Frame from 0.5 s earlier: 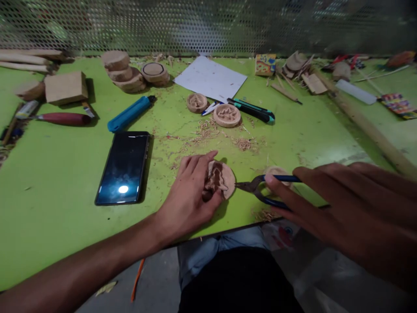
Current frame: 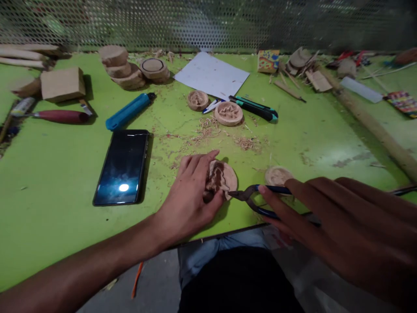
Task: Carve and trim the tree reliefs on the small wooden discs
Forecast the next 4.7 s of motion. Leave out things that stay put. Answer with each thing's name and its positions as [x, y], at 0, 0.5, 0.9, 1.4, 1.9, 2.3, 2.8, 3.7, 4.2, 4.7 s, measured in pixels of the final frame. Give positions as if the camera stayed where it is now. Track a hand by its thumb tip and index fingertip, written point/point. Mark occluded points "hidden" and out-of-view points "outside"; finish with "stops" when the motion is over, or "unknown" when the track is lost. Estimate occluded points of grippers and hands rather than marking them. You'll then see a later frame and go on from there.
blue-handled pliers: [265, 200] [264, 198] [262, 193] [263, 193] [265, 195] [264, 182] [262, 135] [259, 143] [257, 144] [257, 147]
left hand: [220, 190]/[222, 156] [219, 190]/[223, 157] [220, 190]/[224, 158] [218, 191]/[222, 157] [213, 185]/[215, 146] [206, 172]/[214, 147] [211, 189]/[226, 171] [209, 154]/[202, 129] [198, 118]/[194, 100] [121, 94]/[111, 59]
right hand: [303, 217]/[265, 193] [304, 213]/[266, 190] [293, 204]/[270, 194] [292, 207]/[264, 190] [303, 205]/[272, 188] [281, 197]/[271, 177] [261, 148]/[265, 124] [260, 153]/[261, 133] [259, 154]/[259, 136] [260, 158]/[258, 140]

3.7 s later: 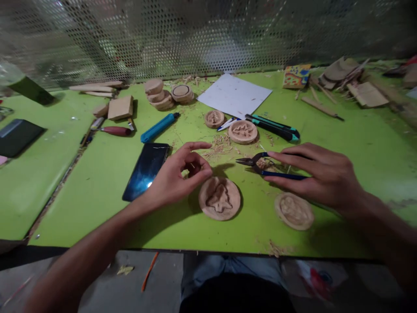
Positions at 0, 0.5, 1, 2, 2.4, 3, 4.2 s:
blue-handled pliers: [268, 166] [268, 168] [269, 172] [272, 170] [272, 171] [289, 142] [295, 134]
large wooden disc with tree relief: [220, 198] [220, 198] [220, 198] [220, 198] [220, 198] [220, 198] [223, 156]
left hand: [213, 171]/[210, 148] [207, 139]/[206, 122] [152, 118]/[148, 94] [154, 114]/[145, 99] [160, 120]/[152, 107] [172, 128]/[168, 116] [228, 180]/[224, 128]
right hand: [270, 175]/[270, 156] [269, 177]/[269, 158] [269, 181]/[268, 162] [272, 176]/[270, 159] [272, 175]/[270, 159] [286, 154]/[289, 138] [288, 143]/[296, 127]

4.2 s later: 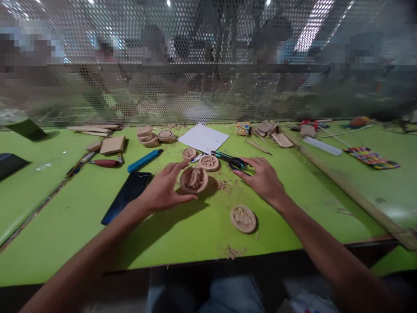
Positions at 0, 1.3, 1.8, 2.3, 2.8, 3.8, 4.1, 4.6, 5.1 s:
blue-handled pliers: [238, 164] [242, 163] [239, 167] [228, 176] [218, 201] [214, 214] [214, 214] [223, 208] [224, 207]
small carved wooden disc: [244, 218] [235, 218] [205, 211] [197, 188] [188, 172] [167, 169] stops
medium wooden disc with tree relief: [209, 163] [209, 163] [209, 163] [209, 163] [209, 163] [212, 164] [216, 167] [226, 158] [226, 157]
left hand: [197, 197]/[193, 161] [234, 233]/[249, 202] [212, 235]/[216, 191] [196, 199]/[198, 169] [187, 174]/[186, 165] [206, 245]/[216, 197] [217, 237]/[220, 189] [236, 228]/[234, 186] [231, 205]/[230, 193]
right hand: [239, 171]/[242, 160] [240, 168]/[244, 158] [238, 171]/[241, 161] [230, 181]/[231, 170] [220, 206]/[216, 190] [210, 173]/[209, 163] [212, 170]/[213, 160] [221, 160]/[224, 150] [222, 160]/[225, 148]

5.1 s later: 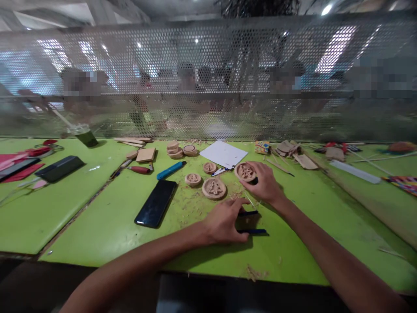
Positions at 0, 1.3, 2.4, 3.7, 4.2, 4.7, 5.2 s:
blue-handled pliers: [244, 223] [211, 184] [214, 185] [215, 185] [211, 186] [207, 188] [207, 188]
medium wooden disc with tree relief: [246, 173] [228, 216] stops
left hand: [251, 221]/[249, 209] [214, 186]/[212, 175] [219, 185]/[219, 174] [220, 189]/[219, 179] unknown
right hand: [242, 175]/[245, 165] [260, 218]/[260, 212] [248, 206]/[250, 199] [265, 203]/[264, 197] [261, 210]/[261, 204] [257, 203]/[258, 197] [261, 205]/[262, 199]

